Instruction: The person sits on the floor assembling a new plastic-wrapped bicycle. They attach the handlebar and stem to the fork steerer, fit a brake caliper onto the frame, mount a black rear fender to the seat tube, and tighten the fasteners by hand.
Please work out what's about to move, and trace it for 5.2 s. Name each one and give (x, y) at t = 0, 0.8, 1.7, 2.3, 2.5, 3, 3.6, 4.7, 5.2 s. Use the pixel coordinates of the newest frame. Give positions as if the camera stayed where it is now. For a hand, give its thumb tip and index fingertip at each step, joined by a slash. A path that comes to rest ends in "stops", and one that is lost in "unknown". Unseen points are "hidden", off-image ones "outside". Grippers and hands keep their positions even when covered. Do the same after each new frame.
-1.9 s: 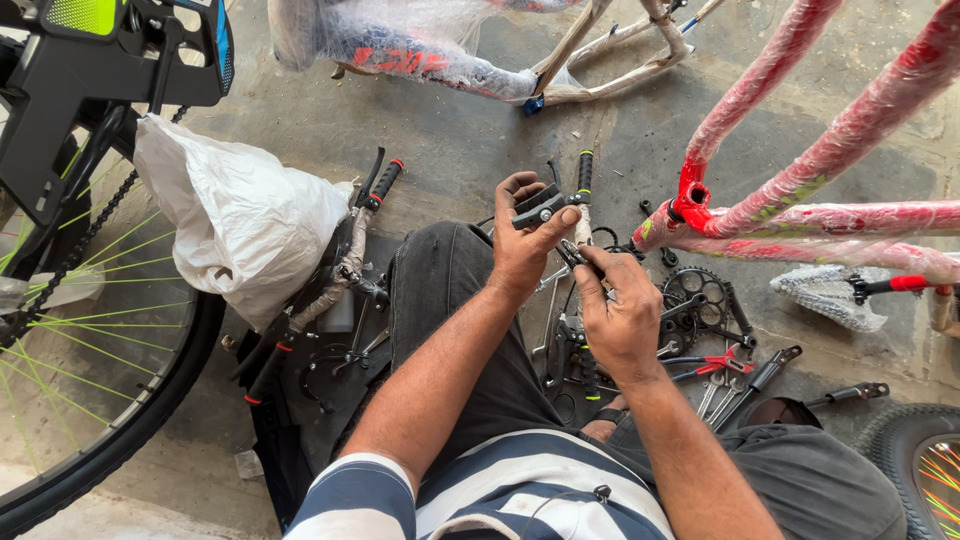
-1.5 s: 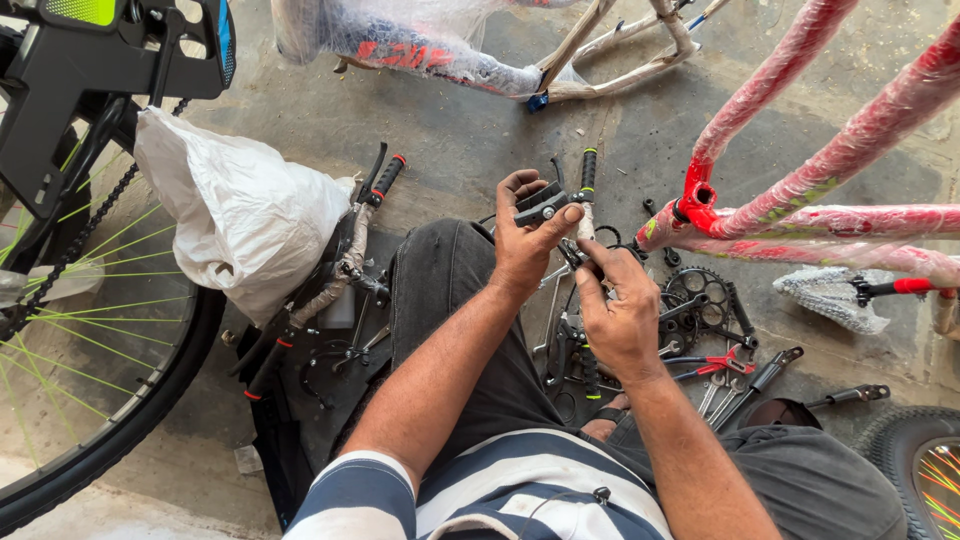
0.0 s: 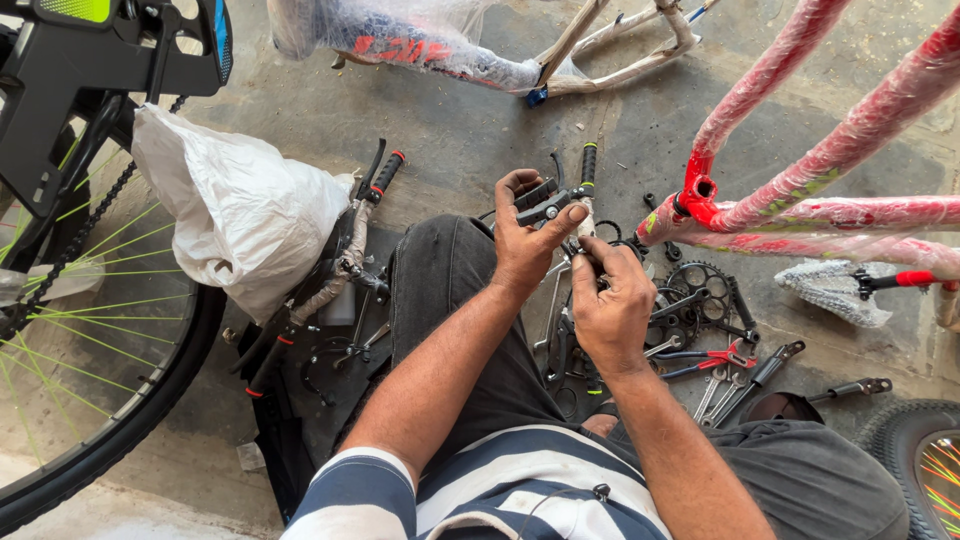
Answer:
left hand: (578, 211)/(535, 175) (579, 211)/(537, 176) (573, 201)/(541, 183) (573, 201)/(540, 184) (572, 202)/(538, 186) (574, 205)/(542, 187) (574, 204)/(544, 188) stops
right hand: (580, 257)/(583, 241) (580, 257)/(588, 246) (585, 261)/(591, 245) (586, 264)/(588, 240) (586, 262)/(585, 241) (585, 261)/(585, 242) (583, 262)/(586, 243) (589, 264)/(601, 257) (587, 270)/(601, 264)

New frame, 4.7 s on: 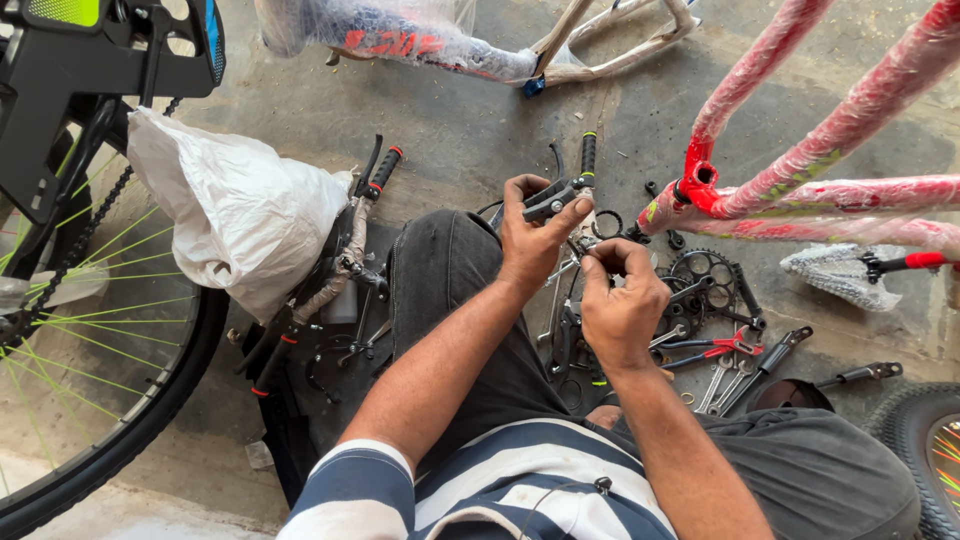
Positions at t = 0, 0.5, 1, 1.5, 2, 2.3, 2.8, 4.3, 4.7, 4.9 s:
brake caliper with black pads: (562, 220) (565, 223) (560, 232) (569, 231) (581, 227) (578, 223) (584, 240) (552, 233) (545, 235) (551, 228)
small silver wrench: (669, 336) (669, 336) (669, 336) (669, 336) (669, 336) (669, 336) (669, 336) (669, 336) (660, 325) (656, 320)
left hand: (582, 202)/(544, 185) (586, 207)/(546, 185) (568, 197)/(530, 180) (592, 212)/(544, 184) (614, 228)/(562, 188) (607, 223)/(561, 188) (615, 239)/(570, 193) (555, 210)/(536, 185) (556, 208)/(536, 181) (557, 213)/(543, 187)
right hand: (588, 256)/(600, 248) (586, 262)/(600, 256) (624, 297)/(621, 283) (622, 295)/(624, 274) (595, 263)/(598, 254) (594, 258)/(598, 249) (610, 269)/(605, 254) (616, 339)/(615, 337) (612, 344)/(620, 339) (629, 335)/(640, 336)

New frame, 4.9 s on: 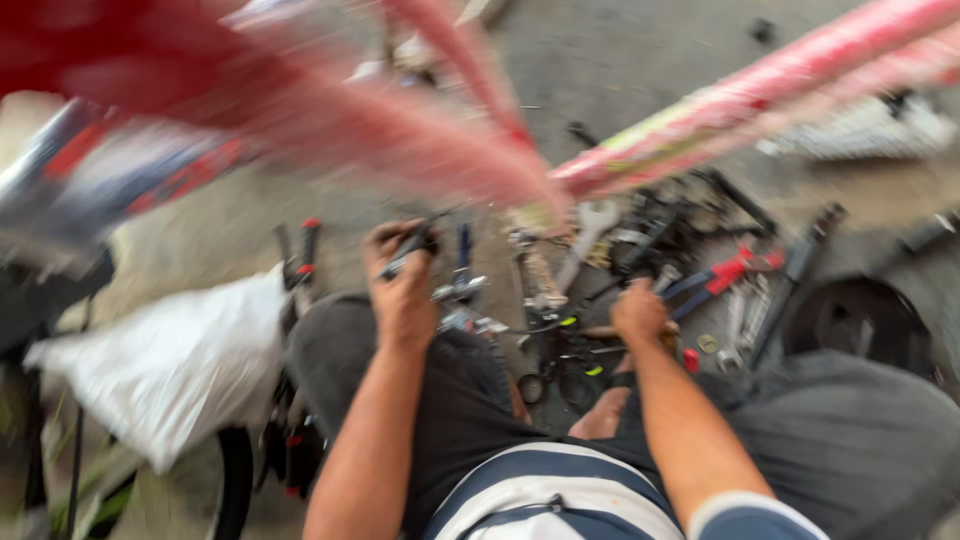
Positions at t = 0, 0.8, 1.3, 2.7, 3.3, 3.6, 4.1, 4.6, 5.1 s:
brake caliper with black pads: (427, 270) (469, 281) (482, 291) (474, 273) (473, 288) (477, 284) (476, 278) (492, 290) (494, 278)
small silver wrench: (612, 296) (502, 316) (525, 362) (510, 301) (507, 324) (532, 323) (520, 302) (528, 317) (508, 296)
left hand: (422, 255)/(402, 230) (485, 282)/(456, 231) (507, 292)/(455, 231) (467, 251)/(463, 213) (496, 280)/(445, 219) (497, 273)/(447, 215) (485, 265)/(453, 214) (517, 282)/(460, 222) (491, 262)/(482, 217)
right hand: (622, 290)/(637, 285) (508, 329)/(490, 297) (511, 383)/(506, 356) (525, 327)/(506, 300) (519, 336)/(510, 309) (549, 339)/(539, 312) (538, 319)/(520, 298) (535, 325)/(525, 307) (519, 314)/(505, 296)

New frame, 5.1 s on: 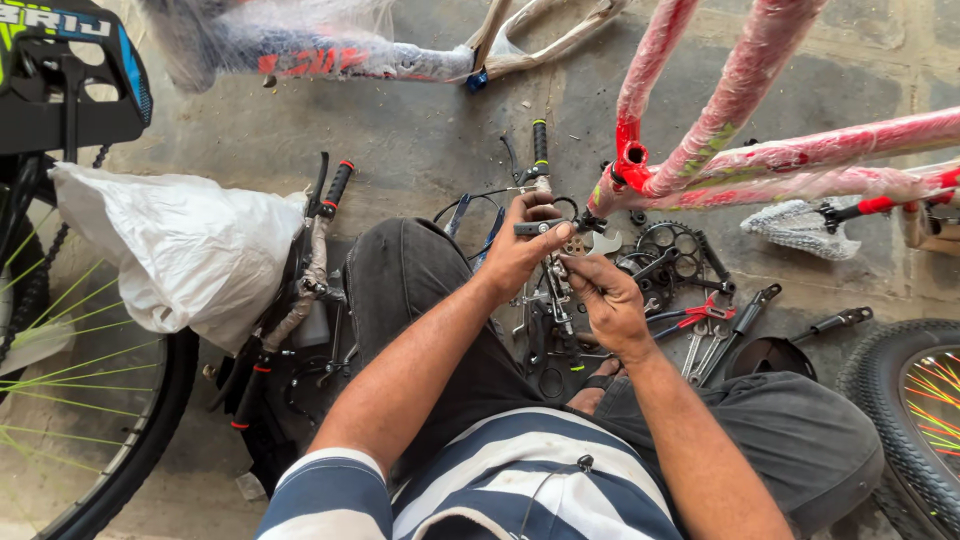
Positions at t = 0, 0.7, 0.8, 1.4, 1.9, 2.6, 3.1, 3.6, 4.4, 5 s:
brake caliper with black pads: (549, 247) (554, 253) (554, 247) (510, 216) (523, 207) (484, 247) (499, 260) (499, 254) (511, 252) (486, 275)
small silver wrench: (567, 261) (569, 282) (577, 267) hidden hidden hidden (645, 303) (645, 303) hidden hidden
left hand: (562, 228)/(548, 197) (573, 245)/(547, 200) (571, 242)/(547, 196) (538, 207)/(487, 175) (486, 260)/(419, 180) (513, 229)/(511, 199) (523, 241)/(524, 216) (522, 236)/(522, 215) (528, 233)/(521, 212) (495, 251)/(485, 211)
right hand: (571, 279)/(563, 261) (569, 288)/(563, 274) (578, 283)/(570, 269) (612, 265)/(615, 269) (580, 212)/(580, 203) (545, 247)/(552, 268) (545, 273)/(544, 291) (545, 271)/(548, 258) (551, 258)/(548, 252) (572, 270)/(568, 266)

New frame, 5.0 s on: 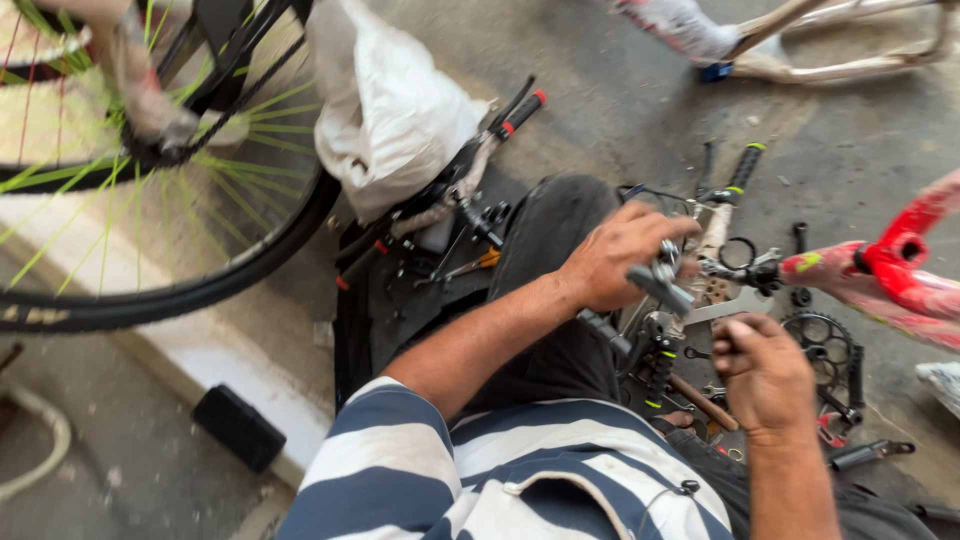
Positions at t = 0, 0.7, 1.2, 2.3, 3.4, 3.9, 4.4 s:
brake caliper with black pads: (654, 288) (593, 284) (593, 292) (575, 297) stops
black fender with neon green tip: hidden (396, 372) (396, 372) (363, 326) (407, 318) (561, 385) (888, 238)
left hand: (679, 271)/(694, 227) (389, 241)/(378, 229) (357, 344)/(339, 333) (349, 330)/(339, 326) (420, 316)/(451, 279) (584, 357)/(616, 316) (540, 328)/(542, 231)
right hand: (732, 326)/(728, 319) (613, 303)/(635, 307) (608, 315)/(636, 295) (667, 336)/(666, 336) (665, 357)/(681, 336) (626, 322)/(617, 246) (733, 326)/(839, 249)

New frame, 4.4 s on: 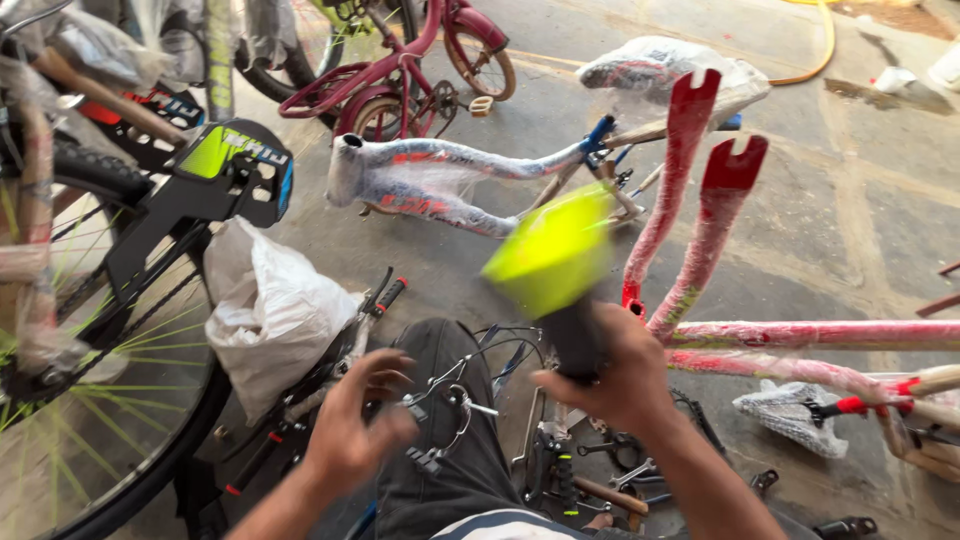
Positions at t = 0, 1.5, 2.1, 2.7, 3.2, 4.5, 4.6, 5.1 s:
brake caliper with black pads: (446, 408) (538, 371) (550, 370) (560, 374) (537, 399) (517, 393) (521, 393) (521, 381)
black fender with neon green tip: (567, 293) (750, 347) (754, 383) (744, 384) (590, 333) (537, 290) (541, 292) (566, 282)
left hand: (413, 429)/(403, 361) (552, 427)/(539, 335) (563, 422)/(548, 340) (577, 441)/(562, 348) (545, 450)/(552, 365) (518, 429)/(510, 355) (519, 428)/(511, 356) (526, 420)/(515, 353)
right hand: (546, 384)/(578, 315) (668, 402)/(657, 344) (669, 428)/(662, 361) (621, 440)/(630, 376) (551, 451)/(569, 383) (595, 411)/(593, 401) (590, 407)/(589, 397) (572, 411)/(572, 395)

